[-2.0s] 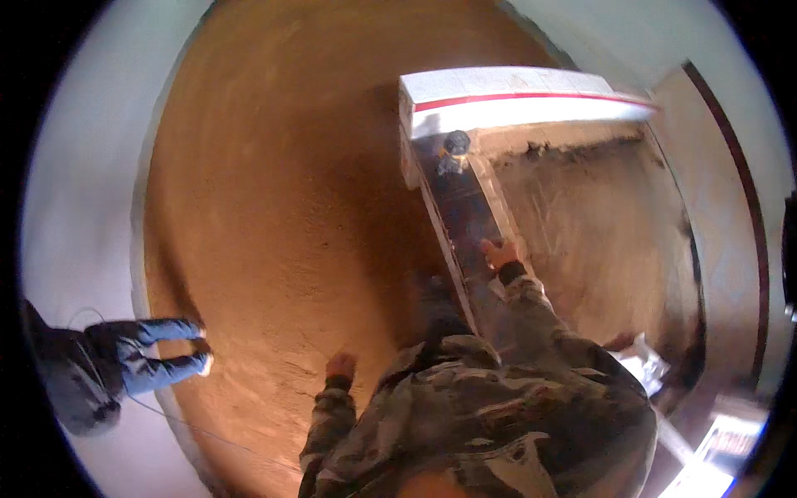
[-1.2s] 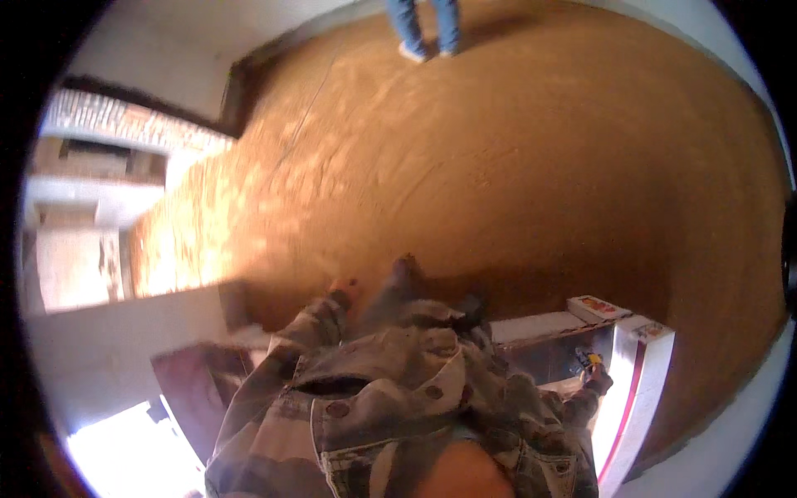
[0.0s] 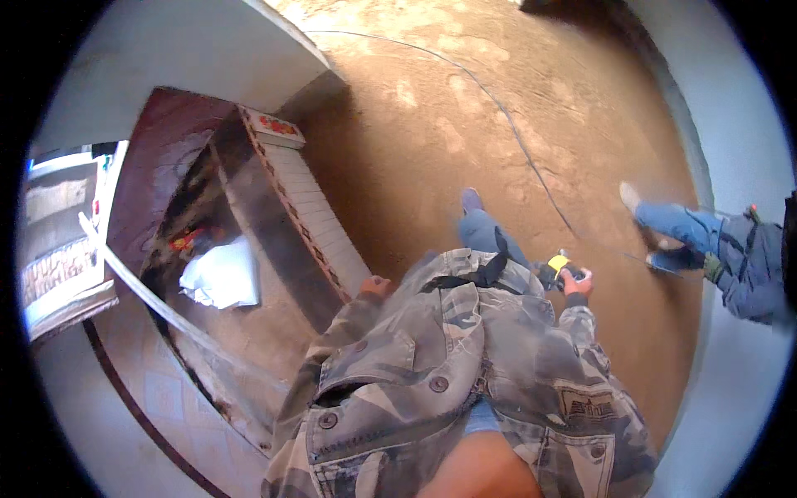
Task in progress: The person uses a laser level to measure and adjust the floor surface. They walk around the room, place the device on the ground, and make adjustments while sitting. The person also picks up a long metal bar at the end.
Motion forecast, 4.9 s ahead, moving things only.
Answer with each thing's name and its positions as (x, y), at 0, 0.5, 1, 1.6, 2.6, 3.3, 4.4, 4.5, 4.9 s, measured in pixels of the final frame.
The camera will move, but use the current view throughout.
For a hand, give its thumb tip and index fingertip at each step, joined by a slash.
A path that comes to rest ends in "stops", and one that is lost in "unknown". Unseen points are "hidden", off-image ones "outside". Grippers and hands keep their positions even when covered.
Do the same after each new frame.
yellow and black laser level: (559, 270) (519, 144) (461, 137) (412, 168) (461, 198) (460, 151) (348, 129) (342, 131) (310, 160)
left hand: (391, 282)/(386, 286) (349, 261)/(342, 263) (309, 242)/(310, 249) (279, 207)/(277, 214) (289, 191)/(286, 186) (296, 124)/(295, 133) (321, 52)/(315, 53) (327, 56)/(323, 57) (331, 35)/(326, 36)
right hand: (563, 271)/(580, 269) (528, 151)/(549, 143) (474, 147)/(497, 139) (440, 195)/(467, 194) (473, 236)/(500, 246) (475, 191)/(501, 205) (347, 154)/(365, 181) (342, 156)/(358, 182) (318, 184)/(324, 214)

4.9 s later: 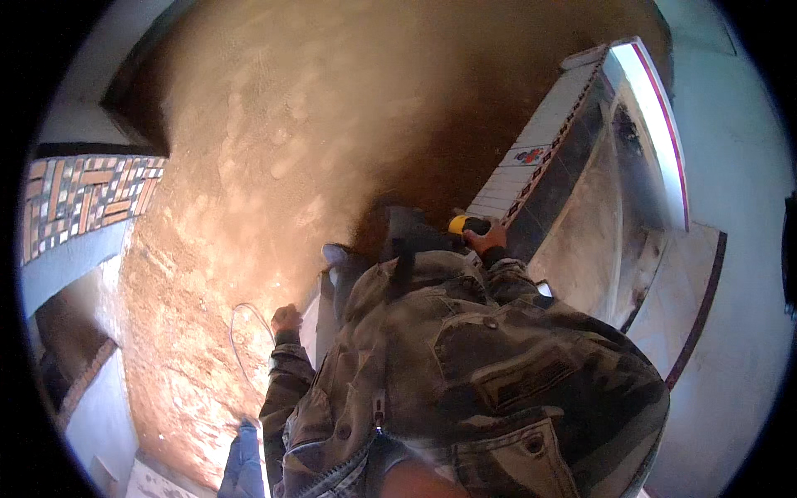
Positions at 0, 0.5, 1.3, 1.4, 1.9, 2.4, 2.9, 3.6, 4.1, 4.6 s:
yellow and black laser level: (467, 227) (515, 169) (554, 132) (558, 132) (564, 106) (577, 86) (579, 69) (602, 53) (613, 50) (613, 33)
left hand: (290, 306)/(292, 312) (379, 321)/(373, 320) (411, 262)/(403, 258) (402, 249)/(393, 248) (447, 233)/(442, 240) (476, 211)/(471, 218) (503, 185)/(496, 195) (520, 147)/(510, 152) (538, 115)/(529, 119) (546, 92)/(536, 93)
right hand: (464, 230)/(484, 215) (514, 172)/(530, 157) (556, 132)/(566, 124) (560, 131)/(572, 124) (568, 106)/(578, 101) (581, 87)/(587, 80) (585, 70)/(589, 66) (607, 53)/(611, 54) (616, 51)/(620, 51) (616, 34)/(618, 32)

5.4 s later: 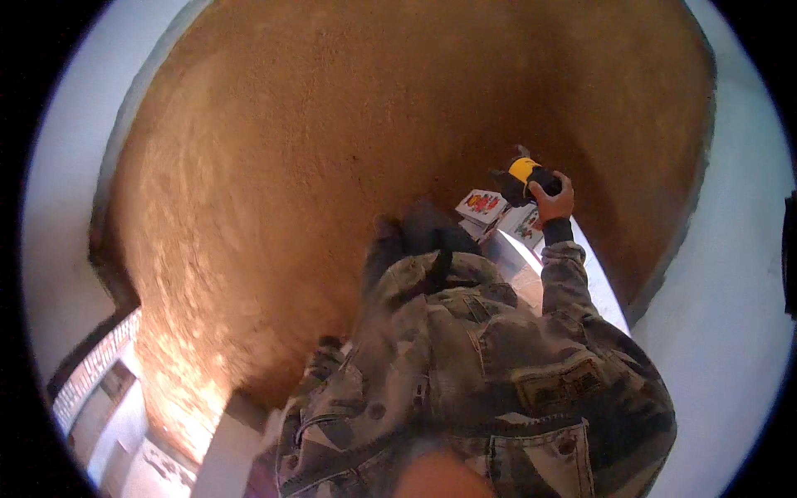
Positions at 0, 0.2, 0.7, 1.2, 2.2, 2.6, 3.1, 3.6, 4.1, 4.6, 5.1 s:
yellow and black laser level: (529, 177) (529, 171) (522, 143) (473, 124) (346, 147) (311, 176) (264, 209) (239, 241) (220, 270) (200, 295) (183, 310)
left hand: (335, 316)/(332, 317) (332, 309)/(334, 311) (367, 309)/(364, 312) (373, 327)/(371, 332) (350, 343)/(350, 343) (332, 352)/(332, 354) (297, 362)/(308, 361) (281, 380)/(292, 381) (261, 386)/(270, 385) (262, 386)/(270, 385) (258, 395)/(264, 394)
right hand: (532, 184)/(555, 173) (531, 171)/(552, 161) (526, 143)/(544, 130) (481, 125)/(498, 108) (344, 144)/(358, 116) (310, 176)/(321, 146) (262, 210)/(267, 182) (235, 241)/(238, 217) (212, 273)/(218, 250) (194, 300)/(196, 279) (177, 313)/(176, 295)

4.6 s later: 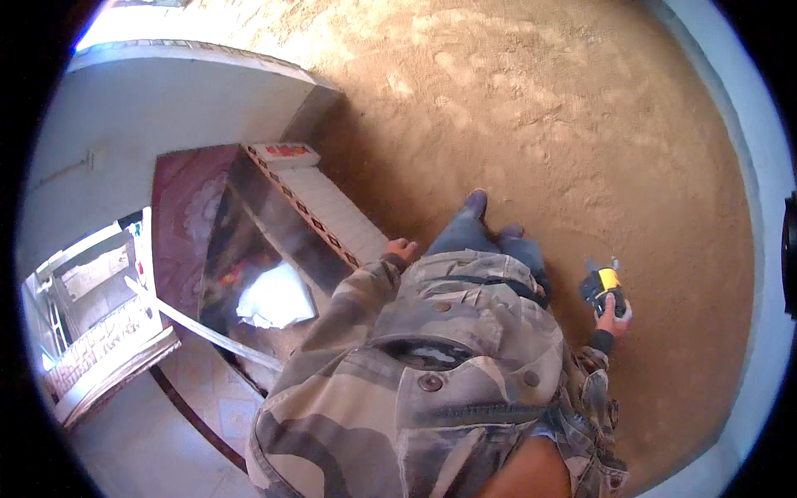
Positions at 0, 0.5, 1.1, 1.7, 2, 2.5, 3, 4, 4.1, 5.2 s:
yellow and black laser level: (605, 288) (591, 231) (559, 175) (517, 70) (471, 7) outside outside outside outside (160, 13)
left hand: (414, 251)/(409, 253) (391, 234)/(385, 234) (367, 188)/(365, 196) (349, 105)/(347, 117) (329, 94)/(328, 106) (309, 57)/(312, 70) outside/(263, 6) (188, 11)/(195, 0) (186, 11)/outside (159, 21)/(165, 12)
right hand: (612, 295)/(624, 299) (597, 231)/(614, 236) (562, 180)/(585, 184) (518, 71)/(542, 66) (470, 9)/(487, 1) outside outside outside outside (156, 8)/(159, 8)

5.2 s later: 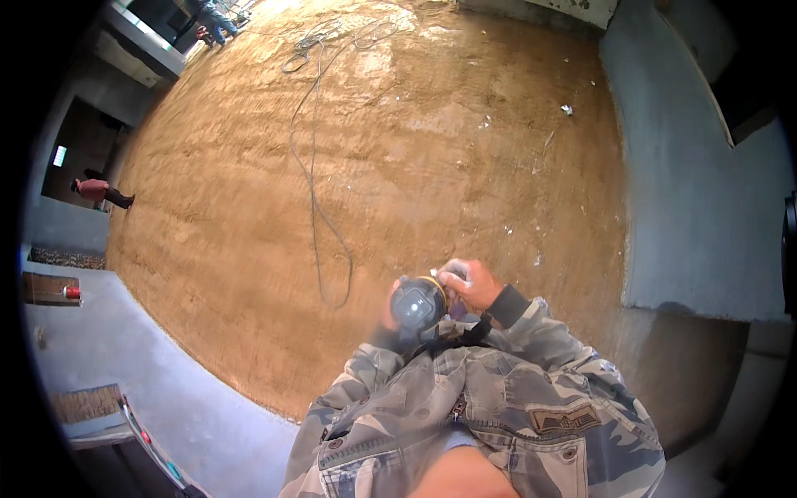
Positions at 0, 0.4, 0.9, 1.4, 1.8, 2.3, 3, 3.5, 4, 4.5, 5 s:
yellow and black laser level: (418, 306) (431, 182) (432, 93) (429, 24) outside outside outside outside outside (402, 10) (400, 7)
left hand: (397, 279)/(428, 281) (407, 147)/(438, 155) (412, 71)/(429, 77) (414, 9)/(433, 9) outside outside outside outside outside (397, 0)/(398, 4) outside/(385, 3)
right hand: (442, 276)/(442, 279) (443, 145)/(447, 158) (439, 55)/(445, 68) outside/(442, 9) outside outside outside outside outside (400, 7)/(402, 3) (400, 4)/(395, 1)

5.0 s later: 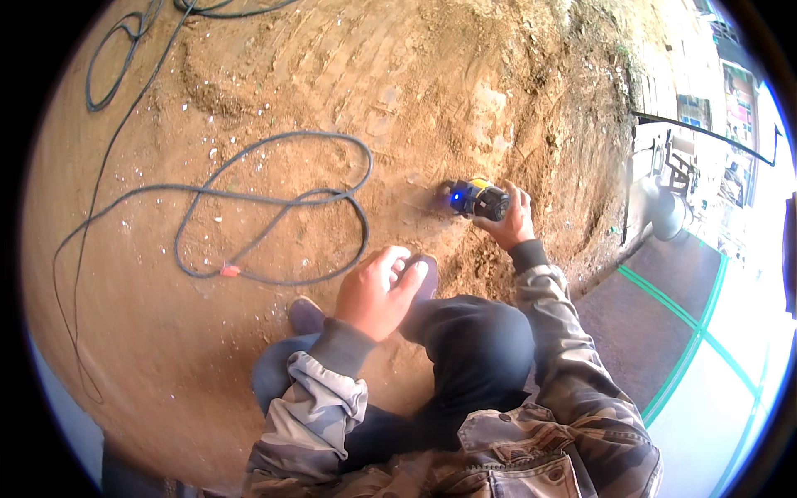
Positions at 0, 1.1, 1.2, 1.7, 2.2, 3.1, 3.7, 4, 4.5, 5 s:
left hand: (420, 268)/(403, 259) (381, 182)/(372, 183) (382, 181)/(373, 181) (383, 187)/(374, 186) (385, 189)/(372, 183) (372, 191)/(360, 184) (379, 198)/(366, 185) (375, 250)/(362, 223) (366, 295)/(355, 268) (371, 285)/(362, 259)
right hand: (479, 221)/(508, 183) (481, 205)/(503, 196) (482, 202)/(504, 196) (521, 197)/(524, 201) (509, 205)/(518, 195) (509, 201)/(520, 192) (490, 224)/(495, 188) (488, 216)/(503, 183) (490, 228)/(495, 184) (521, 189)/(514, 195)

